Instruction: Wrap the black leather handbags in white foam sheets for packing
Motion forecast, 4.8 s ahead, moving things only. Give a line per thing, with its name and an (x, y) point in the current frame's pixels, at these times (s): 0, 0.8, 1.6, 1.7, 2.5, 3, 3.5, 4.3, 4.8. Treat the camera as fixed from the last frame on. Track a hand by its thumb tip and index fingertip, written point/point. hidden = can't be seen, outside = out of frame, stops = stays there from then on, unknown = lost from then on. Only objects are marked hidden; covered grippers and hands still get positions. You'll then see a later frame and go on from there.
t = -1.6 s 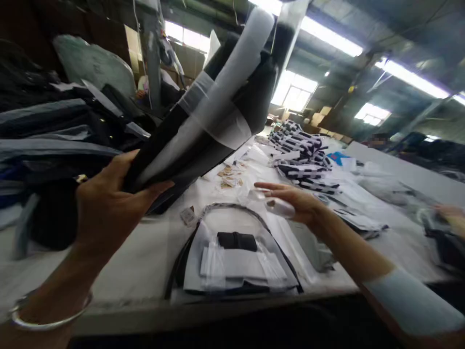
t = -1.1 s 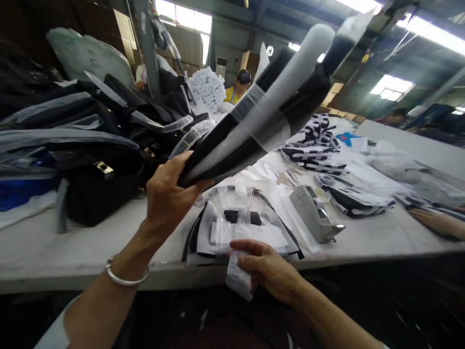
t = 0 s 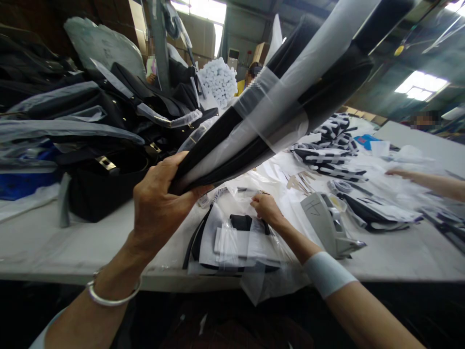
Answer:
black handbag wrapped in white foam: (269, 109) (262, 97) (255, 83) (253, 82) (252, 63) (226, 66) (231, 79) (232, 57) (239, 37)
translucent white paper strip: (257, 223) (269, 184) (295, 156) (293, 159) (270, 161) (260, 179) (241, 219) (268, 196) (268, 159)
left hand: (209, 182)/(195, 152) (202, 181)/(184, 152) (196, 171)/(176, 141) (196, 170)/(174, 139) (193, 170)/(167, 131) (181, 172)/(152, 136) (185, 174)/(160, 141) (179, 164)/(152, 127) (178, 160)/(146, 119)
right hand: (250, 203)/(251, 205) (263, 177)/(264, 181) (298, 144)/(303, 142) (295, 147)/(301, 143) (274, 140)/(272, 133) (270, 153)/(269, 153) (244, 204)/(239, 205) (253, 170)/(259, 169) (263, 129)/(268, 116)

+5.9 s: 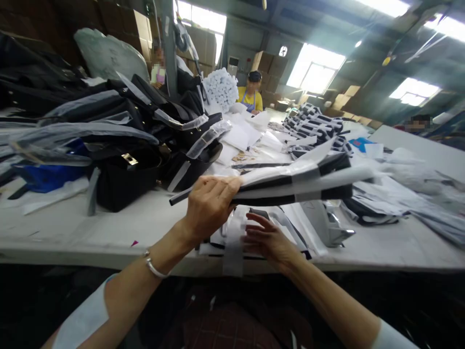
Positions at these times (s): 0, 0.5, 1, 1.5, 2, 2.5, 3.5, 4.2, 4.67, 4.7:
black handbag wrapped in white foam: (280, 182) (265, 224) (255, 221) (246, 220) (249, 218) (250, 217) (264, 217) (268, 218) (273, 214) (273, 214)
translucent white paper strip: (234, 244) (227, 264) (227, 264) hidden hidden hidden hidden hidden hidden hidden
translucent white paper strip: hidden hidden hidden (245, 194) (250, 175) (257, 169) (240, 232) (249, 229) stops
left hand: (241, 199)/(244, 181) (231, 233)/(242, 225) (225, 236)/(238, 227) (226, 231)/(233, 229) (228, 230)/(234, 229) (224, 232)/(237, 226) (234, 224)/(243, 215) (242, 227)/(251, 218) (240, 215)/(251, 206) (240, 214)/(252, 205)
right hand: (246, 232)/(247, 217) (278, 296)/(260, 291) (249, 198)/(236, 190) (251, 194)/(249, 195) (256, 165)/(252, 158) (258, 155)/(268, 156) (263, 234)/(252, 218) (252, 244)/(248, 215) (262, 253)/(251, 243) (261, 251)/(250, 241)

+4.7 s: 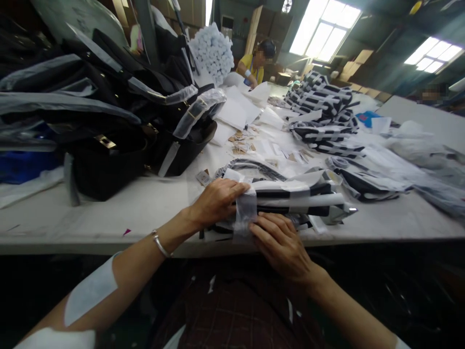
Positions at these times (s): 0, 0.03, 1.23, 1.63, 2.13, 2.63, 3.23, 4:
black handbag wrapped in white foam: (272, 197) (272, 197) (266, 198) (263, 198) (263, 200) (265, 201) (256, 198) (263, 202)
translucent white paper strip: (245, 211) (245, 211) (239, 213) (239, 215) (236, 235) (239, 226) (242, 201) (247, 201)
left hand: (237, 199)/(249, 189) (237, 198)/(249, 188) (238, 209)/(249, 197) (233, 209)/(244, 206) (241, 213)/(240, 210) (241, 212)/(243, 213) (240, 200)/(236, 202) (246, 222)/(250, 209)
right hand: (261, 237)/(249, 228) (259, 236)/(248, 226) (248, 230)/(237, 232) (249, 231)/(240, 231) (245, 249)/(234, 250) (245, 235)/(236, 239) (243, 196)/(246, 200) (246, 200)/(249, 203)

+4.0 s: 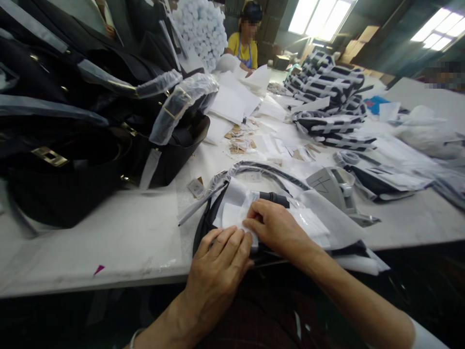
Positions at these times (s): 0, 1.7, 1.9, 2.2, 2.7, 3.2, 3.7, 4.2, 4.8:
black handbag wrapped in white foam: (270, 225) (274, 221) (277, 221) (279, 221) (264, 223) (258, 226) (263, 219) (268, 222) (275, 214)
left hand: (251, 256)/(255, 238) (248, 255)/(252, 233) (246, 252)/(241, 227) (229, 236)/(237, 223) (227, 235)/(234, 222) (226, 235)/(232, 223) (229, 239)/(242, 232) (230, 239)/(244, 235) (215, 209)/(213, 198)
right hand: (248, 219)/(253, 224) (386, 213)/(392, 211) (388, 231)/(393, 234) (375, 241)/(381, 242) (267, 231)/(280, 219) (243, 232)/(240, 226) (240, 208)/(239, 188) (250, 206)/(243, 166) (312, 301)/(305, 304)

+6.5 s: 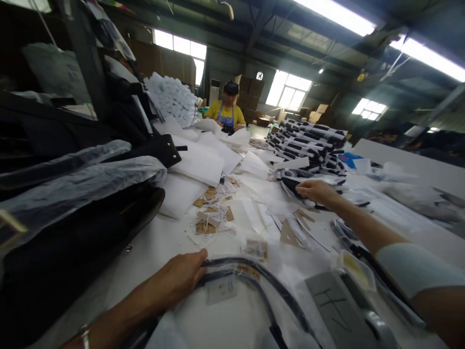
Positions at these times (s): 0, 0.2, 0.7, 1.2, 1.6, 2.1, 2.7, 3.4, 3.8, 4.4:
black handbag wrapped in white foam: (225, 334) (220, 305) (216, 301) outside outside outside outside outside outside outside
coiled strap in plastic wrap: hidden hidden hidden (259, 216) (212, 288) (212, 274) (208, 289) (208, 296) (209, 294) (208, 275)
thin white tie strip: hidden hidden hidden hidden hidden hidden hidden (203, 222) (203, 216) (230, 216)
left hand: (205, 270)/(206, 272) (204, 270)/(206, 273) (206, 269)/(206, 271) (204, 250)/(210, 249) (205, 248)/(215, 245) (201, 251)/(213, 250) (211, 272)/(213, 255) (206, 273)/(208, 272) (207, 272)/(209, 271) (205, 260)/(209, 255)
right hand: (287, 190)/(286, 192) (243, 186)/(241, 186) (220, 185)/(226, 184) (257, 212)/(263, 209) (222, 261)/(218, 255) (225, 257)/(222, 249) (214, 267)/(214, 251) (206, 218)/(206, 220) (206, 210)/(206, 212) (223, 219)/(229, 212)

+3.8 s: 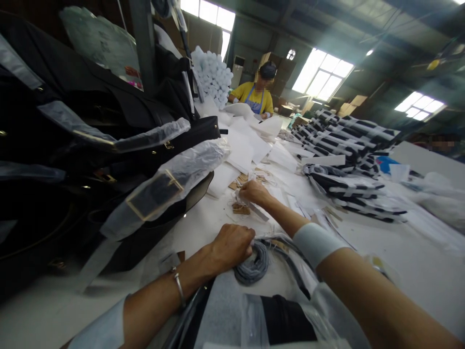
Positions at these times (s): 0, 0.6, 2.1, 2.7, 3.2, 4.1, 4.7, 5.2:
black handbag wrapped in white foam: (269, 330) outside outside outside outside outside outside outside
coiled strap in plastic wrap: (251, 262) (252, 246) (257, 248) (257, 248) (254, 258) (262, 235) (261, 241) (263, 241)
thin white tie strip: (240, 197) (303, 200) (258, 224) (256, 227) (255, 232) (265, 232) (269, 238) (272, 237)
left hand: (249, 245)/(249, 244) (250, 235)/(252, 231) (256, 232)/(262, 223) (258, 225)/(255, 232) (265, 234)/(257, 238) (268, 251)/(264, 233) (260, 247)/(267, 229) (264, 246)/(264, 237)
right hand: (243, 193)/(242, 194) (301, 202)/(296, 197) (261, 233)/(257, 223) (266, 244)/(254, 234) (262, 235)/(258, 241) (266, 250)/(271, 234) (264, 241)/(268, 246) (267, 239)/(271, 244)

